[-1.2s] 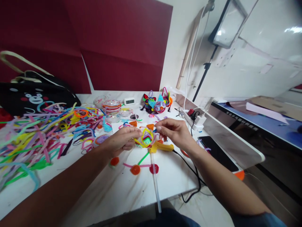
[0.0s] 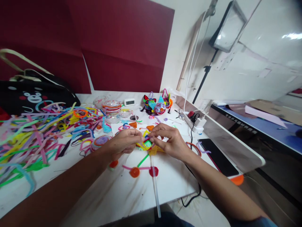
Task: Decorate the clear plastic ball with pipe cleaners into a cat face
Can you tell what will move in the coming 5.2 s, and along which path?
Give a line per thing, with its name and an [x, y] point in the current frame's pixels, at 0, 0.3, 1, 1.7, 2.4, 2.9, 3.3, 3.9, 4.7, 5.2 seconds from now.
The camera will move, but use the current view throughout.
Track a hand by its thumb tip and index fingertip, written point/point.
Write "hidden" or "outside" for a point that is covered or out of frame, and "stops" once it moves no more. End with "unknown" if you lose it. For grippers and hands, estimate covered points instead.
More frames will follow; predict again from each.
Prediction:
clear plastic ball decorated with pipe cleaners: [146, 141] [147, 141] [147, 142] [149, 143] [148, 145] [148, 144] [146, 142] [146, 138] [144, 137] [141, 134]
yellow hot glue gun: [155, 150] [155, 150] [155, 150] [155, 150] [155, 150] [155, 150] [155, 150] [155, 150] [164, 136] [156, 138]
short blue pipe cleaner piece: [147, 137] [148, 137] [148, 139] [149, 140] [149, 141] [149, 141] [147, 139] [146, 135] [144, 133] [142, 130]
left hand: [147, 139]/[141, 139] [147, 139]/[141, 139] [147, 137]/[140, 139] [149, 140]/[141, 140] [149, 139]/[141, 141] [149, 140]/[142, 140] [146, 138]/[140, 138] [144, 135]/[138, 136] [142, 134]/[138, 134] [140, 130]/[136, 132]
right hand: [152, 139]/[148, 138] [152, 134]/[151, 134] [152, 139]/[152, 131] [154, 141]/[149, 132] [153, 144]/[148, 134] [153, 141]/[149, 132] [177, 140]/[174, 140] [191, 150]/[188, 147] [176, 151]/[171, 147] [165, 151]/[160, 142]

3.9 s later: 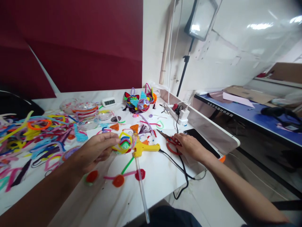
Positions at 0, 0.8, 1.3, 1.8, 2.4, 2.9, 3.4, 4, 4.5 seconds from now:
clear plastic ball decorated with pipe cleaners: [126, 143] [124, 142] [119, 139] [117, 137] [119, 141] [121, 142] [121, 143] [121, 142] [120, 140]
yellow hot glue gun: [143, 148] [141, 147] [140, 146] [160, 138] [157, 139] [155, 141] [158, 142] [162, 140] [174, 141]
short blue pipe cleaner piece: [125, 139] [123, 138] [120, 135] [117, 133] [119, 136] [121, 138] [121, 138] [121, 138] [120, 136]
left hand: [123, 140]/[117, 142] [120, 139]/[116, 140] [116, 136]/[112, 138] [114, 134]/[112, 135] [114, 136]/[113, 137] [116, 138]/[113, 138] [117, 138]/[115, 139] [117, 139]/[115, 139] [116, 136]/[113, 137]
right hand: [177, 145]/[174, 142] [162, 150]/[156, 146] [151, 151]/[145, 143] [161, 150]/[159, 150] unknown

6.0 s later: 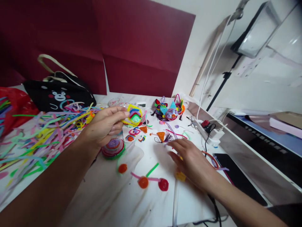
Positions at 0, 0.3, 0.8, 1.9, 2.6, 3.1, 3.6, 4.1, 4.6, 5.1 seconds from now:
clear plastic ball decorated with pipe cleaners: [134, 116] [133, 116] [135, 117] hidden hidden [147, 138] stops
short blue pipe cleaner piece: hidden hidden hidden [168, 132] [175, 133] [174, 140] [176, 154] [177, 158] [180, 152] [177, 153]
pink and purple pipe cleaner coil: [135, 131] [135, 131] [143, 126] [168, 135] [175, 138] [173, 147] [173, 150] [174, 153] [175, 156] [172, 157]
right hand: [170, 151]/[166, 148] [136, 129]/[136, 128] [148, 122]/[147, 125] [170, 131]/[170, 133] [180, 132]/[179, 134] [178, 140]/[179, 144] [178, 158]/[180, 165] [178, 160]/[178, 169] [184, 157]/[183, 164] [181, 157]/[180, 165]

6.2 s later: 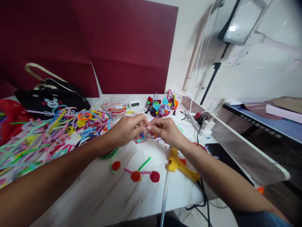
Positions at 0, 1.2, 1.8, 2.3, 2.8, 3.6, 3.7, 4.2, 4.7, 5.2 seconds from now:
short blue pipe cleaner piece: hidden [164, 142] [157, 131] [149, 125] [148, 128] [154, 123] [156, 125] [156, 127] [156, 129] [156, 131]
pink and purple pipe cleaner coil: [151, 134] [157, 130] stops
left hand: [147, 129]/[146, 128] [141, 140]/[140, 131] [144, 141]/[148, 128] [142, 145]/[145, 129] [142, 142]/[145, 129] [146, 141]/[144, 130] [146, 141]/[143, 129] [143, 141]/[141, 126] stops
right hand: [146, 129]/[146, 132] [167, 140]/[169, 142] [160, 132]/[161, 132] [152, 125]/[153, 126] [149, 128]/[152, 129] [153, 123]/[156, 127] [156, 124]/[160, 127] [155, 137]/[156, 135] [154, 138]/[155, 133] [156, 136]/[158, 133]

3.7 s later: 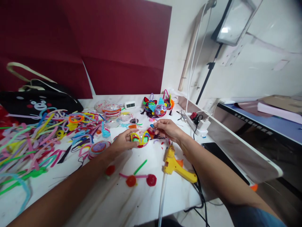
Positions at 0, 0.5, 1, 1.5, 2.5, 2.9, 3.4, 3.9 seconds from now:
clear plastic ball decorated with pipe cleaners: [140, 137] [140, 136] [139, 137] [139, 137] [138, 138] [136, 144] [140, 145] [139, 149]
short blue pipe cleaner piece: [152, 126] [152, 128] [152, 130] [152, 132] [156, 139] [155, 142] [158, 148] [155, 154]
left hand: [141, 143]/[139, 131] [138, 144]/[137, 128] [137, 145]/[137, 127] [137, 145]/[137, 128] [133, 136]/[136, 133] [130, 136]/[132, 141] [134, 136]/[140, 134] [139, 146]/[138, 139]
right hand: [152, 125]/[156, 128] [151, 139]/[151, 136] [150, 140]/[150, 135] [152, 138]/[154, 135] [153, 136]/[153, 137] [151, 141]/[150, 139] [153, 146]/[152, 144] [150, 149]/[150, 148]

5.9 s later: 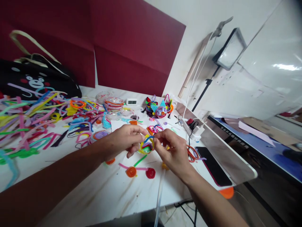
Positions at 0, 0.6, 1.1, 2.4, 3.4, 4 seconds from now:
left hand: [146, 139]/[148, 137] [148, 142]/[149, 137] [146, 143]/[149, 136] [145, 141]/[145, 128] [147, 138]/[145, 125] [147, 137]/[144, 125]

